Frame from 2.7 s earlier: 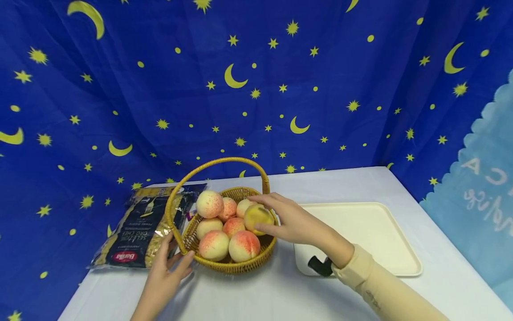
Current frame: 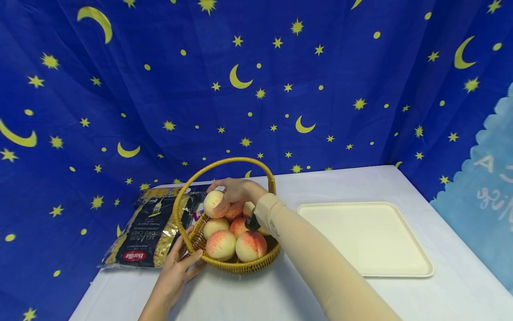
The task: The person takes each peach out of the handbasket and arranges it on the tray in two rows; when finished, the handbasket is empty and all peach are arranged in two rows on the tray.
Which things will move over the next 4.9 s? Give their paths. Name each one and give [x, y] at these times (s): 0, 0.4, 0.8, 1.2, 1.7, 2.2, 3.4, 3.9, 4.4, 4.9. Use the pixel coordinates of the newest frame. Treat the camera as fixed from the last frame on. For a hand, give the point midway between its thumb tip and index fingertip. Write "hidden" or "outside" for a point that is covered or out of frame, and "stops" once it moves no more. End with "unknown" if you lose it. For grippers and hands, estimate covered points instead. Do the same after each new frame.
pale peach with pink speckles: [216, 204] [216, 203] [214, 202] [216, 202] [227, 202] [250, 201] [316, 200] [319, 207] [320, 209] [315, 209]
right hand: [208, 203] [209, 201] [207, 200] [208, 200] [221, 200] [243, 199] [313, 198] [316, 205] [316, 206] [311, 205]

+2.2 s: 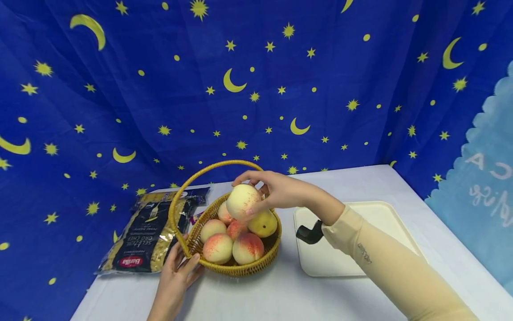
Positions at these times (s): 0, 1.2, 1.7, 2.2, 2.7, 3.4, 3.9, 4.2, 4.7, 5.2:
pale peach with pink speckles: [244, 202] [310, 201] [314, 208] [315, 210] [311, 209] stops
right hand: [238, 201] [308, 199] [311, 206] [312, 206] [307, 206] [307, 201] [305, 201] [304, 199] [309, 194] [300, 194]

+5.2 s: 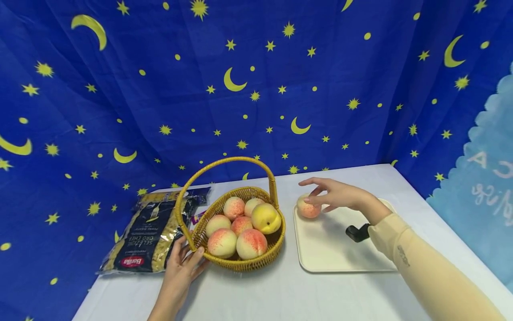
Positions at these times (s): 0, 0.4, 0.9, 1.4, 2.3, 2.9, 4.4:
right hand: [301, 194] [288, 199] [278, 205] [265, 208] [260, 213] stops

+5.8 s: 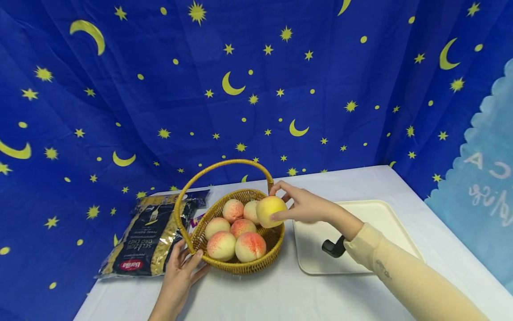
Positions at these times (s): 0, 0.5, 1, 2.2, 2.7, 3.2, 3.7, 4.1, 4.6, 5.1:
yellow peach: [271, 212] [294, 204] [323, 196] [338, 206] [334, 206] [334, 207] stops
right hand: [269, 208] [293, 200] [324, 192] [339, 202] [334, 203] [333, 205] [333, 207] [333, 201] [321, 189] [292, 200]

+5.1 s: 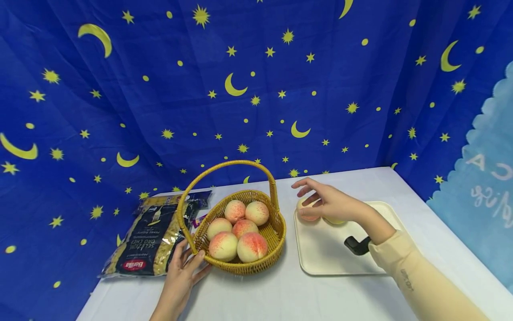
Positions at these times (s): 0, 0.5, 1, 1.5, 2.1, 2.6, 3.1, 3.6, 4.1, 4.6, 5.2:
pale peach with red blush: [252, 248] [252, 248] [252, 248] [252, 248] [252, 248] [253, 248] [253, 248] [253, 248] [254, 244] [260, 235] [285, 221]
right hand: [294, 200] [271, 210] [252, 222] [243, 237] [246, 245] [244, 246] [242, 246] [242, 247] [245, 243] [251, 232] [278, 217]

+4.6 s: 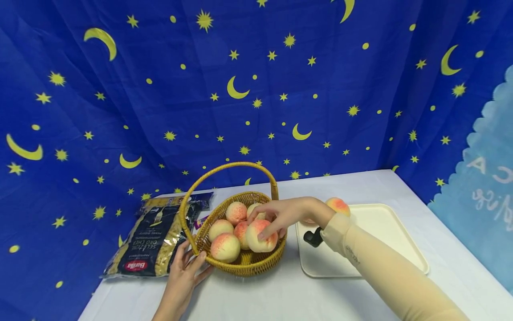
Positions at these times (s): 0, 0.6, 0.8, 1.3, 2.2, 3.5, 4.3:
pale peach with red blush: [261, 236] [286, 222] [296, 217] [322, 203] [360, 192] [368, 208] [361, 208]
right hand: [252, 233] [280, 218] [289, 213] [315, 198] [357, 187] [363, 206] [356, 206]

